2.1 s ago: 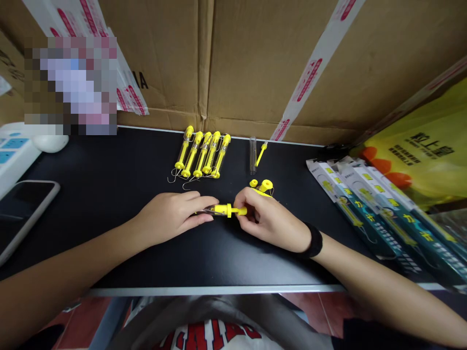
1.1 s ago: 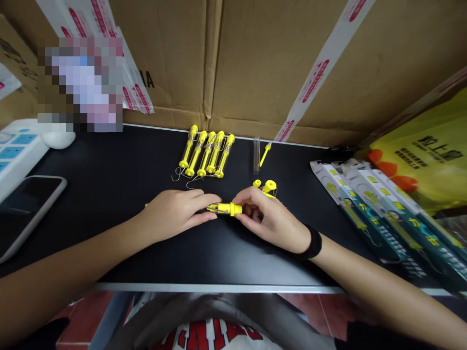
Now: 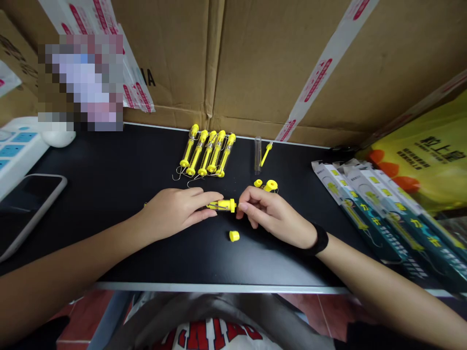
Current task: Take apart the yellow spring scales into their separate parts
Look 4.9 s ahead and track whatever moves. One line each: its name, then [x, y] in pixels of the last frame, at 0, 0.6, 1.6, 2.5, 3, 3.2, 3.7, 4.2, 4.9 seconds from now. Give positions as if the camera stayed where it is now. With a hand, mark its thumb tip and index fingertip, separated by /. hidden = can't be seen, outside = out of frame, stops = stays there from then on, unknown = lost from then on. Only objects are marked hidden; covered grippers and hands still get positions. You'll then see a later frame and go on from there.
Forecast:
yellow spring scale body with rod, spring and hook: [200, 206] [201, 205] [200, 207] [203, 216] [198, 219] [201, 215] [194, 206] [197, 212] [202, 206]
small yellow adjusting nut: [234, 235] [247, 244] [277, 182] stops
U-shaped wire handle: [215, 206] [214, 206] [214, 208] [220, 219] [214, 217] [211, 216] [217, 211] hidden hidden
yellow flanged top cap: [227, 205] [225, 205] [226, 208] [233, 218] [227, 223] [230, 215] [228, 206] [231, 205] [236, 195]
clear plastic tube: [207, 206] [207, 205] [206, 207] [211, 217] [206, 216] [204, 215] hidden hidden hidden
left hand: [214, 214]/[221, 198] [212, 213]/[219, 197] [214, 215]/[220, 201] [216, 224]/[229, 208] [221, 230]/[223, 217] [220, 231]/[225, 206] [208, 207]/[216, 199] [221, 214]/[231, 196] [226, 204]/[233, 187]
right hand: [241, 204]/[242, 212] [229, 242]/[242, 244] [279, 159]/[284, 172] [234, 228]/[239, 220] [228, 235]/[234, 226] [233, 224]/[234, 216] [234, 214]/[239, 216] [231, 213]/[235, 204] [234, 209]/[236, 208]

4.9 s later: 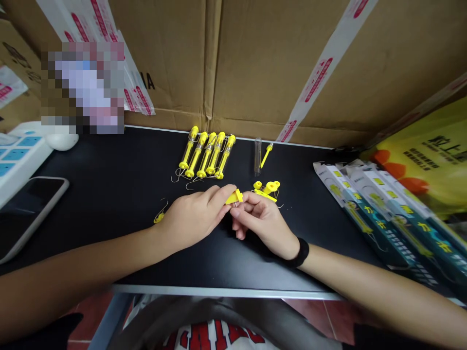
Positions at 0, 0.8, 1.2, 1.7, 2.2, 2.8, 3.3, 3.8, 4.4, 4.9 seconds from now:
yellow spring scale body with rod, spring and hook: [200, 208] [199, 212] [197, 215] [198, 218] [201, 224] [197, 223] [196, 221] [198, 218] [194, 218] [194, 219]
U-shaped wire handle: hidden [233, 214] [232, 218] hidden hidden [239, 238] [239, 234] [240, 229] stops
yellow flanged top cap: [234, 197] [232, 204] [230, 208] [231, 223] [232, 234] [230, 230] [230, 225] [230, 216] stops
left hand: [224, 206]/[231, 190] [223, 212]/[231, 196] [220, 215]/[222, 204] [231, 230]/[222, 217] [235, 242]/[215, 230] [230, 239]/[216, 225] [230, 234]/[217, 223] [230, 222]/[214, 221] [232, 229]/[216, 218] [233, 226]/[218, 221]
right hand: [231, 211]/[234, 210] [230, 222]/[231, 231] [231, 223]/[240, 230] [244, 216]/[234, 211] [239, 228]/[228, 227] [236, 224]/[226, 221] [235, 221]/[226, 218] [235, 216]/[226, 213] [234, 211]/[231, 222] [236, 207]/[232, 217]

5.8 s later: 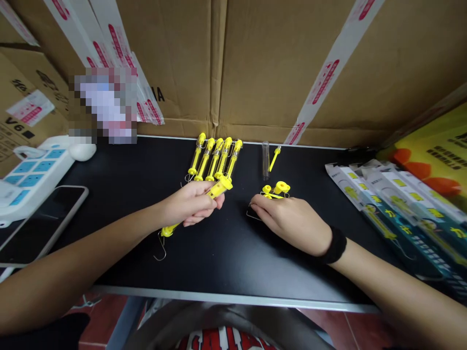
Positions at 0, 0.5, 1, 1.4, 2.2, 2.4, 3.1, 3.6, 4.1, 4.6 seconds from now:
yellow spring scale body with rod, spring and hook: [196, 207] [198, 212] [200, 211] [206, 217] [206, 218] [206, 218] [200, 216] [200, 217] [201, 216] [204, 219]
yellow flanged top cap: [220, 187] [223, 194] [223, 196] [232, 212] [241, 217] [242, 217] [260, 193] [304, 176] [298, 179] [290, 183]
clear plastic tube: hidden hidden hidden [215, 216] [221, 219] [222, 219] [220, 218] [221, 218] [222, 218] [226, 222]
left hand: [220, 208]/[217, 206] [225, 211]/[217, 211] [217, 216]/[220, 217] [226, 223]/[225, 220] [229, 226]/[233, 216] [230, 225]/[233, 215] [228, 223]/[231, 213] [228, 224]/[231, 214] [230, 225]/[232, 215] [232, 228]/[233, 219]
right hand: [255, 208]/[257, 210] [256, 207]/[260, 206] [252, 213]/[254, 213] [248, 222]/[244, 205] [246, 227]/[245, 215] [246, 226]/[246, 215] [263, 201]/[262, 189] [304, 178]/[303, 174] [283, 187]/[278, 180] [245, 224]/[245, 225]

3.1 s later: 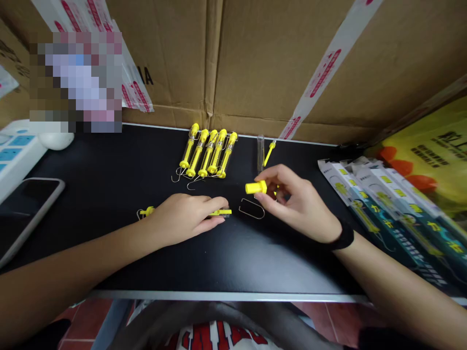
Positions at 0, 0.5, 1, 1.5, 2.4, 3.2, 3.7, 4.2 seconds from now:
yellow spring scale body with rod, spring and hook: [191, 212] [191, 212] [193, 212] [196, 215] [205, 211] [211, 199] [208, 201] [207, 202]
yellow flanged top cap: [256, 188] [298, 171] [294, 174] [287, 178] stops
clear plastic tube: [213, 214] [215, 213] [215, 214] [220, 218] [219, 212] [235, 193] [242, 191] [268, 174]
flat slotted yellow adjusting screw: [221, 212] [221, 213] [224, 213] [226, 217] [231, 210] [251, 187] [253, 187] [252, 183]
left hand: [221, 219]/[225, 208] [221, 220]/[224, 209] [223, 221]/[225, 210] [225, 224]/[226, 214] [225, 220]/[223, 206] [222, 203]/[225, 196] stops
right hand: [258, 196]/[258, 184] [298, 173]/[297, 169] [279, 182]/[273, 174] [239, 220]/[239, 221] [236, 227]/[234, 206] [267, 180]/[271, 177] [275, 176]/[277, 171] [302, 151]/[298, 150]

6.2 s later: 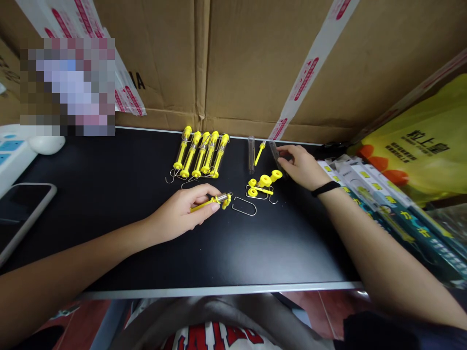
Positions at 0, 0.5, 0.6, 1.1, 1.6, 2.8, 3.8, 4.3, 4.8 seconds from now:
yellow spring scale body with rod, spring and hook: [204, 204] [206, 204] [205, 203] [207, 206] [208, 217] [205, 222] [203, 218] [204, 216] [203, 214]
clear plastic tube: [277, 158] [263, 155] stops
flat slotted yellow adjusting screw: [227, 201] [229, 205] [228, 199] [230, 199] [232, 209] [240, 222] [251, 191] [245, 199] [247, 196]
left hand: [219, 207]/[221, 205] [220, 205]/[223, 205] [220, 205]/[223, 203] [221, 207]/[225, 207] [224, 220]/[226, 216] [220, 222]/[225, 218] [217, 220]/[220, 218] [219, 220]/[223, 214] [216, 219]/[225, 201]
right hand: [280, 159]/[275, 150] [273, 159]/[266, 148] [273, 158]/[266, 148] [282, 153]/[267, 149] [233, 219]/[234, 214] [229, 230]/[241, 233] [242, 195]/[256, 206] [241, 200]/[251, 200] [241, 198]/[251, 195]

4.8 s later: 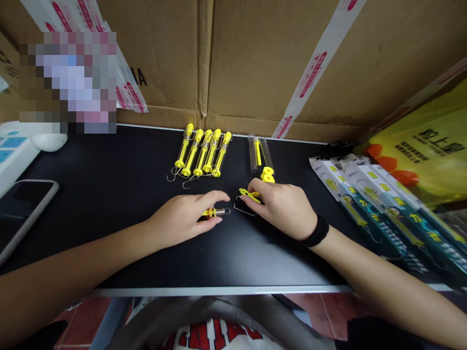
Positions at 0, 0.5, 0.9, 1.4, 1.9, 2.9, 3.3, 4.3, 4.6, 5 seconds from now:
yellow spring scale body with rod, spring and hook: [204, 213] [212, 220] [223, 200] [225, 203] [208, 197] [214, 211] [214, 225] [217, 230] stops
left hand: [218, 219]/[226, 200] [220, 227]/[240, 199] [215, 209]/[227, 182] [212, 180]/[215, 190] [216, 199]/[224, 200] [225, 232]/[224, 207] [228, 242]/[212, 224] [230, 255]/[211, 231] [228, 253]/[212, 231] [235, 254]/[215, 229]
right hand: [243, 197]/[254, 195] [228, 226]/[232, 221] [240, 210]/[245, 209] [241, 229]/[254, 236] [240, 227]/[237, 210] [228, 226]/[234, 235] [228, 227]/[231, 237] [228, 226]/[237, 233] [228, 226]/[237, 233] [228, 219]/[239, 233]

